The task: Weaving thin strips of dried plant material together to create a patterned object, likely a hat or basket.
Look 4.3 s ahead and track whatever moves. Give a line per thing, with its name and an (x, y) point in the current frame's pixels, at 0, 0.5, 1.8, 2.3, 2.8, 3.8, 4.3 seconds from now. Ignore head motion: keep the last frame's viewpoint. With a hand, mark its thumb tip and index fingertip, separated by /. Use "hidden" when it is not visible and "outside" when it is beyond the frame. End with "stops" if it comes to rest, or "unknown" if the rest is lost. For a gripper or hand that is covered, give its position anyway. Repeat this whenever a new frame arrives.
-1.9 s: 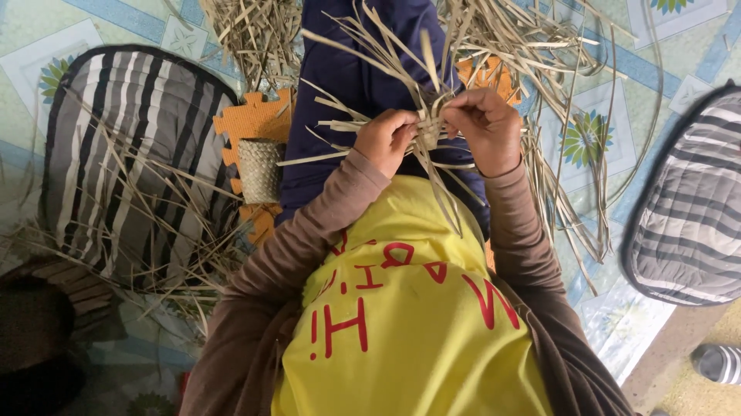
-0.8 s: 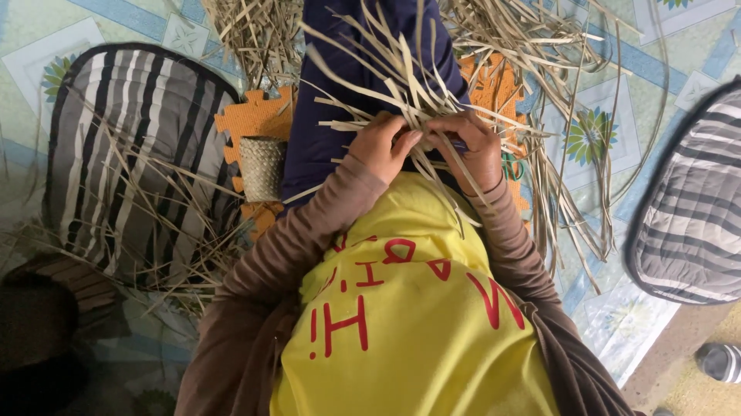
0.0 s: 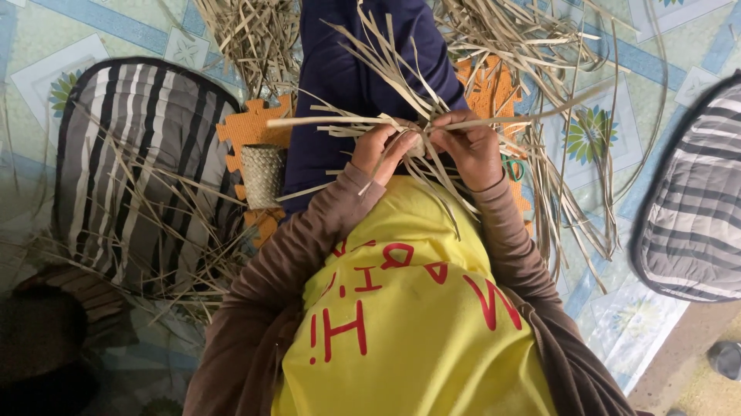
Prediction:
unfinished weaving of dried leaf strips: (424, 129) (423, 131) (415, 134) (419, 128) (418, 133) (426, 94) (438, 95)
left hand: (416, 136)/(404, 142) (414, 135)/(418, 135) (411, 136)/(409, 134) (412, 136)/(413, 128) (411, 134)/(414, 130) (412, 96)/(398, 95) (354, 51)/(347, 56)
right hand: (435, 132)/(437, 124) (430, 125)/(427, 117) (416, 137)/(420, 130) (418, 130)/(422, 120) (420, 158)/(415, 151) (438, 104)/(441, 94) (438, 122)/(440, 109)

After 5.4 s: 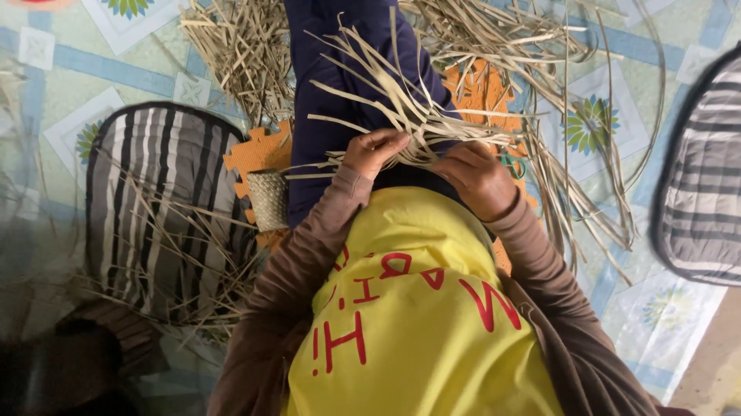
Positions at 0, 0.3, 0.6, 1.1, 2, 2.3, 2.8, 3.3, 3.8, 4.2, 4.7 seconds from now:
left hand: (409, 141)/(408, 134) (402, 152)/(401, 149) (415, 156)/(411, 152) (410, 154)/(407, 153) (419, 154)/(404, 157) (421, 160)/(410, 163) (413, 158)/(412, 161) stops
right hand: (440, 160)/(435, 164) (451, 151)/(448, 146) (425, 152)/(426, 142) (421, 159)/(429, 148) (426, 155)/(424, 140) (438, 152)/(430, 148) (428, 150)/(419, 145) (427, 140)/(425, 137) (421, 159)/(421, 151) (430, 167)/(420, 165) (443, 180)/(427, 170)

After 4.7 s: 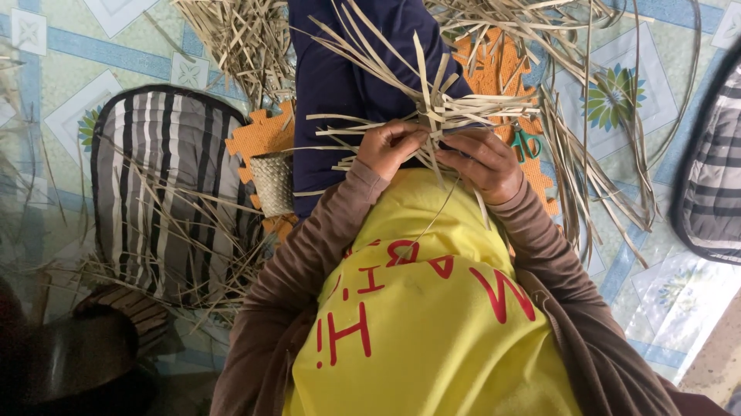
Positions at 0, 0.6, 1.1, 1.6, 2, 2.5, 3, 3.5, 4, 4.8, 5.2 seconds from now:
unfinished weaving of dried leaf strips: (433, 121) (431, 120) (430, 120) (432, 120) (432, 119) (430, 121) (432, 121) (432, 121) (431, 123) (418, 133) (417, 134)
left hand: (424, 138)/(425, 134) (424, 133)/(426, 127) (428, 136)/(428, 125) (426, 137)/(425, 131) (432, 136)/(430, 133) (433, 137)/(429, 133) (430, 135)/(431, 130) (414, 137)/(421, 127) (429, 141)/(432, 129) (403, 107)/(395, 110) (417, 144)/(400, 113)
right hand: (454, 164)/(437, 152) (432, 117)/(431, 113) (432, 118)/(445, 115) (444, 146)/(434, 143) (445, 116)/(437, 113) (449, 138)/(459, 143) (444, 145)/(451, 140) (446, 141)/(453, 136) (452, 137)/(438, 133) (429, 139)/(428, 120) (427, 138)/(424, 122)

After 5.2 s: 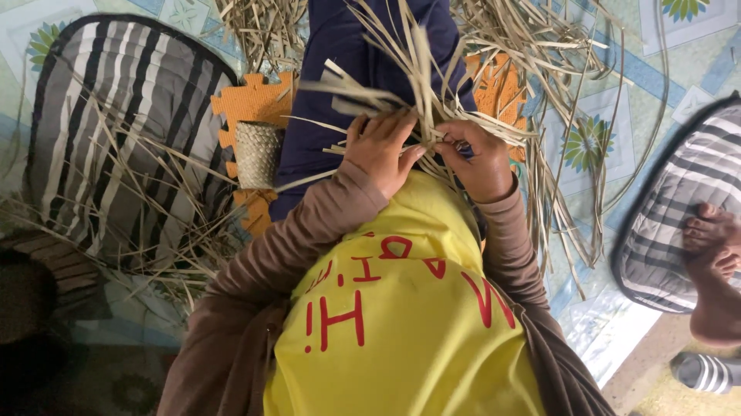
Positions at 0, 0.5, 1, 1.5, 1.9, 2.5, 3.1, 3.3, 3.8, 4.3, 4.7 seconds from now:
unfinished weaving of dried leaf strips: (428, 135) (435, 129) (430, 127) (432, 129) (431, 130) (422, 117) stops
left hand: (424, 145)/(416, 111) (432, 139)/(430, 134) (423, 135)/(429, 128) (426, 130)/(422, 130) (422, 130)/(415, 135) (403, 126)/(398, 122) (426, 77)/(412, 85) (386, 53)/(392, 64) (406, 146)/(400, 128) (426, 122)/(412, 119) (407, 147)/(398, 133)
right hand: (438, 141)/(441, 124) (453, 127)/(452, 128) (442, 129)/(436, 122) (438, 150)/(427, 146) (438, 146)/(439, 146) (416, 178)/(487, 74) (387, 159)/(439, 84) (388, 161)/(443, 85) (385, 158)/(440, 84) (388, 160)/(441, 85) (389, 163)/(453, 81)

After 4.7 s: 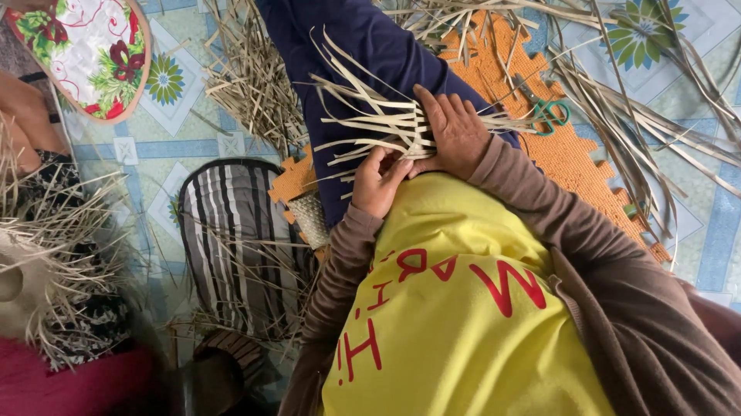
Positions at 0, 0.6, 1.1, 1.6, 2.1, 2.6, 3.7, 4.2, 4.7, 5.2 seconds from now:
left hand: (412, 160)/(404, 152) (404, 159)/(401, 155) (405, 162)/(401, 159) (405, 166)/(403, 160) (405, 166)/(402, 161) (405, 164)/(403, 160) (409, 156)/(407, 152) (405, 150)/(407, 151) (405, 152)/(407, 153) (405, 141)/(410, 153)
right hand: (410, 180)/(419, 83) (424, 165)/(435, 108) (428, 112)/(429, 106) (423, 115)/(429, 107) (433, 123)/(433, 120) (425, 110)/(429, 105) (415, 150)/(426, 140) (416, 160)/(422, 149) (413, 157)/(424, 125) (407, 167)/(418, 108)

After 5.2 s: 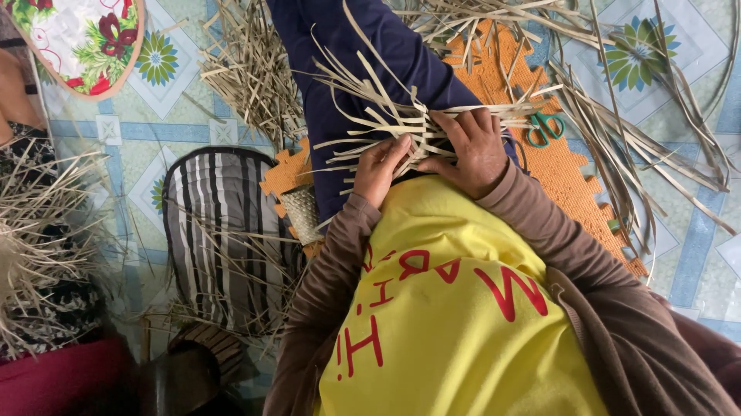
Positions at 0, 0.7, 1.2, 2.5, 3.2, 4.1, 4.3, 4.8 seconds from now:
unfinished weaving of dried leaf strips: (421, 134) (420, 133) (419, 136) (423, 134) (431, 127) (435, 128) (436, 125) (441, 124)
left hand: (412, 140)/(415, 152) (418, 162)/(412, 153) (420, 162)/(414, 155) (425, 160)/(418, 151) (442, 141)/(436, 132) (445, 137)/(444, 130) stops
right hand: (414, 166)/(430, 107) (416, 170)/(422, 117) (415, 173)/(418, 125) (420, 167)/(419, 123) (426, 154)/(419, 125) (432, 147)/(423, 125) (435, 147)/(424, 139) (438, 144)/(437, 138)

